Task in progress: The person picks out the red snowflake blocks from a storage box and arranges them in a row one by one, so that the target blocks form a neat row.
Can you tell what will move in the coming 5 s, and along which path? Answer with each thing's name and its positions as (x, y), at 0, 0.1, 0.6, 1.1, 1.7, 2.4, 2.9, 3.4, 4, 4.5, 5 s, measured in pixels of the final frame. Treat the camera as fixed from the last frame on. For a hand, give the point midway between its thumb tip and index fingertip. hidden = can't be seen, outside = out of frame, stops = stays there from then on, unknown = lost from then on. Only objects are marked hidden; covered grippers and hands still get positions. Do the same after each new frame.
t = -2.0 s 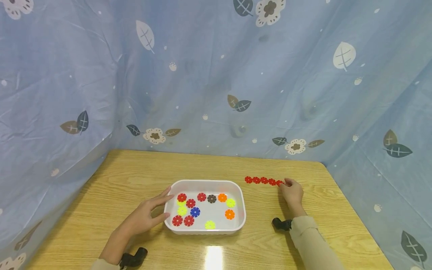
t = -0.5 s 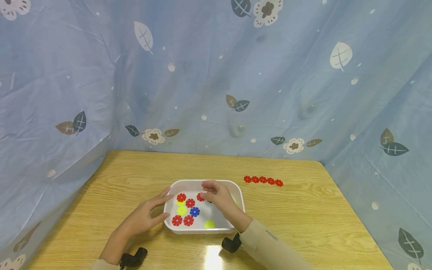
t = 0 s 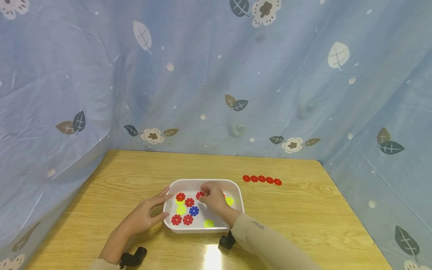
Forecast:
red snowflake block: (200, 196) (200, 196) (201, 197) (199, 198) (199, 197) (241, 178) (250, 185) stops
right hand: (200, 195) (200, 196) (200, 198) (198, 202) (200, 197) (243, 178) (252, 185) (251, 188) (251, 182) (233, 180) (204, 188)

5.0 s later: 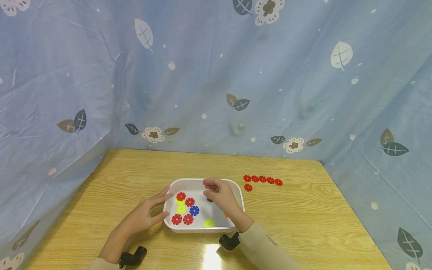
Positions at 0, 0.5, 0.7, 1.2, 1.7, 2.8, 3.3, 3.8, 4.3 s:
red snowflake block: (190, 202) (190, 202) (190, 202) (189, 201) (189, 201) (197, 190) (235, 179) (256, 184) (257, 187)
right hand: (204, 188) (191, 196) (191, 200) (190, 203) (190, 203) (199, 190) (237, 180) (260, 183) (261, 188)

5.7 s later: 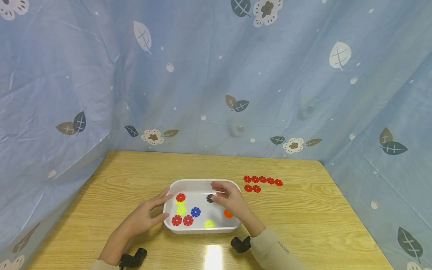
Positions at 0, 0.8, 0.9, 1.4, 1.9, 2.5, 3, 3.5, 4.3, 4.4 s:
red snowflake block: (188, 221) (188, 221) (188, 221) (188, 220) (189, 217) (198, 201) (224, 187) (254, 184) (266, 188) (266, 188)
right hand: (213, 192) (187, 219) (187, 220) (187, 224) (188, 222) (198, 203) (226, 188) (255, 185) (269, 189) (269, 188)

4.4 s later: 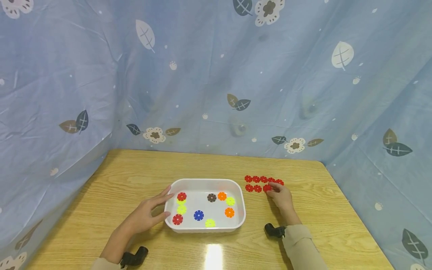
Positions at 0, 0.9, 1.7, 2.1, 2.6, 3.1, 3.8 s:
right hand: (270, 188) (270, 187) (240, 184) (209, 188) (184, 198) (175, 216) (177, 221)

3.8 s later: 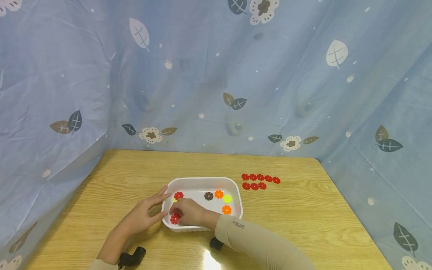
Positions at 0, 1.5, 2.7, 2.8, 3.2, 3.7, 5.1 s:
red snowflake block: (175, 218) (211, 190) (272, 186) stops
right hand: (175, 220) (213, 191) (276, 186) (276, 187) (275, 186) (276, 183) (185, 188)

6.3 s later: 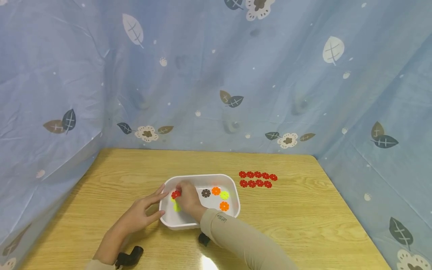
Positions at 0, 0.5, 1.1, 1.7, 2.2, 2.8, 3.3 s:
red snowflake block: (175, 194) (176, 195) (178, 192) (214, 173) (259, 178) (277, 184) hidden
right hand: (177, 196) (177, 198) (178, 192) (216, 174) (263, 177) (281, 184) unknown

